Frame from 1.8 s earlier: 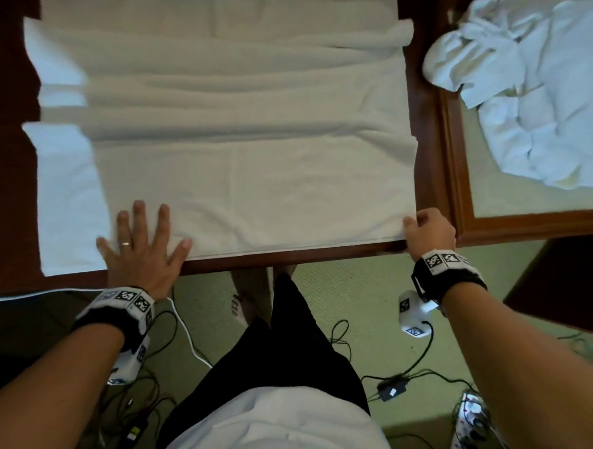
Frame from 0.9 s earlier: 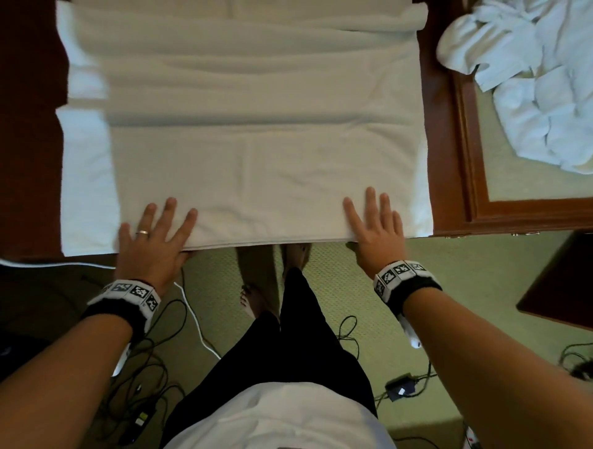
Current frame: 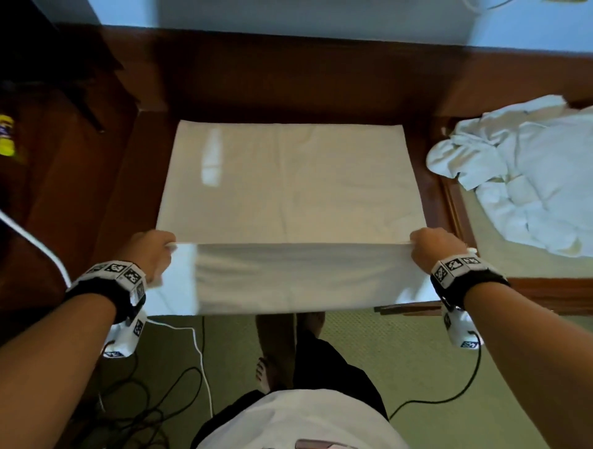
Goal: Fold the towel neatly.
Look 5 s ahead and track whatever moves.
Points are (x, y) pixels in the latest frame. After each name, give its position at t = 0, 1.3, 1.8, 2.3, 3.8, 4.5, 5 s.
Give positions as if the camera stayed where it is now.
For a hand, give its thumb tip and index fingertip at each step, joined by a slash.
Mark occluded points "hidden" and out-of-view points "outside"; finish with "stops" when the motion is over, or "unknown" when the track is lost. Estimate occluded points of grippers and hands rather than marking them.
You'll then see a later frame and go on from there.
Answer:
white hotel towel with gold lettering: (292, 213) (289, 194) (289, 194) (289, 194) (295, 187) (294, 235) (293, 239)
left hand: (161, 251)/(161, 259) (267, 255)/(255, 230) (270, 253)/(258, 227) (199, 224)/(180, 208) (217, 136)/(205, 134) (213, 286)/(215, 258) (212, 295)/(226, 260)
right hand: (425, 247)/(418, 251) (284, 255)/(287, 229) (352, 221)/(362, 201) (325, 233)/(330, 209) (372, 125)/(376, 126) (407, 277)/(399, 257) (425, 283)/(408, 250)

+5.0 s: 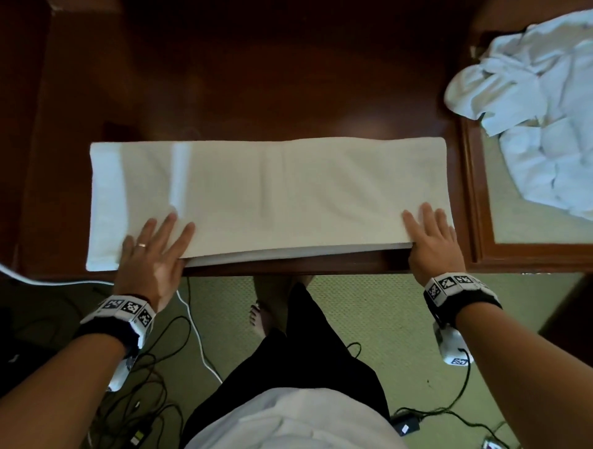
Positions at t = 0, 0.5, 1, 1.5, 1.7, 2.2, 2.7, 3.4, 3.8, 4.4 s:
white hotel towel with gold lettering: (271, 201) (274, 207) (266, 205) (266, 205) (266, 205) (266, 205) (273, 210) (401, 107) (350, 154) (349, 162)
left hand: (176, 266)/(189, 226) (153, 284)/(163, 246) (186, 225)/(166, 192) (252, 223)/(232, 192) (254, 224)/(234, 192) (254, 221)/(233, 190) (255, 218)/(234, 186) (263, 218)/(253, 211) (254, 158)/(255, 137) (273, 186)/(287, 179)
right hand: (425, 251)/(409, 212) (372, 254)/(357, 232) (290, 238)/(297, 199) (295, 217)/(297, 182) (382, 184)/(401, 157) (402, 215)/(418, 193) (422, 212)/(431, 211) outside (340, 217)/(340, 194) (362, 246)/(360, 222)

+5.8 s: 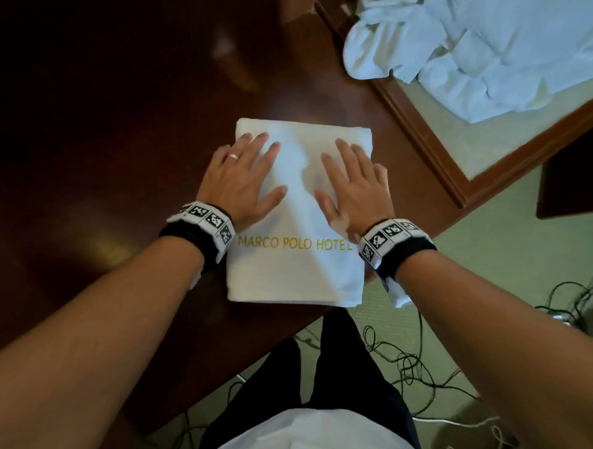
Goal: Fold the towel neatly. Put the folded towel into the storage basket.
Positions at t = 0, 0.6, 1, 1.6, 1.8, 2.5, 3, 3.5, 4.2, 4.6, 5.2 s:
white hotel towel with gold lettering: (298, 211) (300, 218) (299, 237) (513, 163) outside outside outside outside outside outside outside
left hand: (284, 189)/(273, 149) (263, 236)/(232, 214) (272, 259)/(248, 251) (490, 151)/(446, 134) outside outside outside outside outside outside outside
right hand: (320, 192)/(328, 161) (342, 235)/(362, 215) (331, 257)/(354, 256) (571, 172)/(575, 173) outside outside outside outside outside outside outside

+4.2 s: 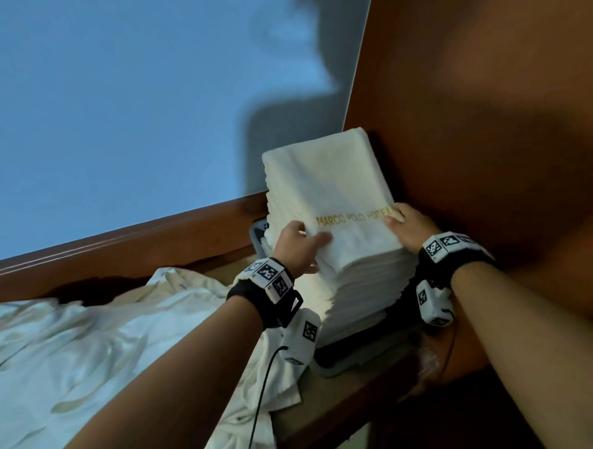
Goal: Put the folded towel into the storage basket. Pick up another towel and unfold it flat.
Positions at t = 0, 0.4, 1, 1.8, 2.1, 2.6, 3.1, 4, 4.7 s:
white hotel towel with gold lettering: (332, 199) (337, 196) (290, 207) stops
second white hotel towel with gold lettering: hidden hidden hidden (99, 416) (99, 416) (99, 416) (81, 419) (6, 415) outside
left hand: (331, 234)/(314, 234) (322, 208)/(289, 190) (317, 204)/(308, 176) (209, 261)/(205, 252) (57, 358)/(58, 353) outside outside outside unknown
right hand: (385, 218)/(389, 208) (388, 213)/(392, 198) (321, 234)/(336, 205) (322, 238)/(346, 227) (200, 311)/(216, 315) (66, 417)/(84, 401) (84, 415)/(91, 394) outside unknown

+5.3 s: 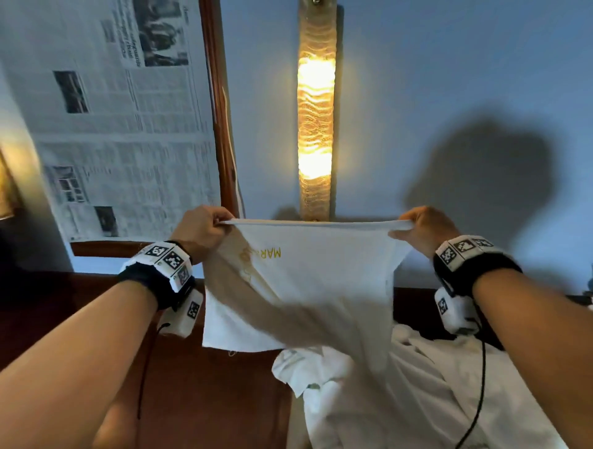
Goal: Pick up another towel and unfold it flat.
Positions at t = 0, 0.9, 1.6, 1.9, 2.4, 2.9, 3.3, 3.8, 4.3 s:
second white hotel towel with gold lettering: (306, 287) (291, 325) (288, 334) (312, 351) (327, 347) (352, 352) (348, 355) outside outside
left hand: (223, 228)/(235, 228) (228, 218)/(231, 235) (239, 239)/(248, 241) (264, 235)/(269, 246) (278, 231)/(277, 256) (325, 231)/(323, 256) (256, 219)/(265, 243) (52, 308)/(23, 368) outside
right hand: (388, 235)/(397, 235) (282, 251)/(292, 262) (267, 233)/(263, 232) (281, 267)/(286, 280) (381, 300)/(368, 296) (339, 238)/(361, 261) (412, 341)/(406, 360) (69, 304)/(80, 358) outside

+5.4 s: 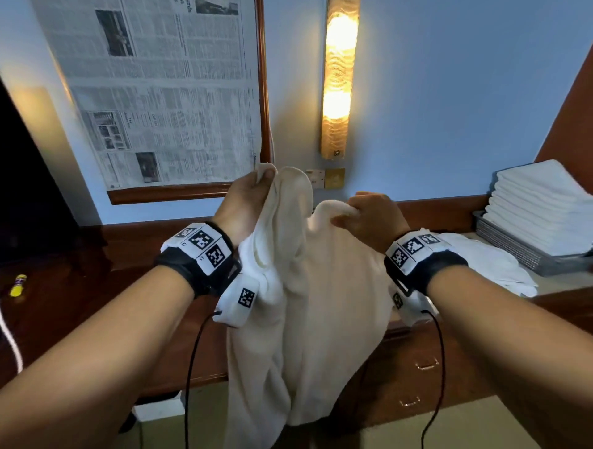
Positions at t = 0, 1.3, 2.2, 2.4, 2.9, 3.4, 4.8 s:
second white hotel towel with gold lettering: (301, 305) (260, 286) (218, 214) (215, 223) (239, 253) (260, 270) (257, 296)
left hand: (272, 173)/(280, 188) (202, 99)/(213, 91) (211, 29)/(202, 16) (200, 34)/(196, 38) (228, 102)/(226, 132) (247, 138)/(245, 159) (178, 152)/(180, 170)
right hand: (332, 221)/(350, 224) (262, 73)/(262, 76) outside/(188, 19) (198, 28)/(191, 61) (224, 85)/(237, 99) (261, 171)/(266, 185) (371, 304)/(371, 300)

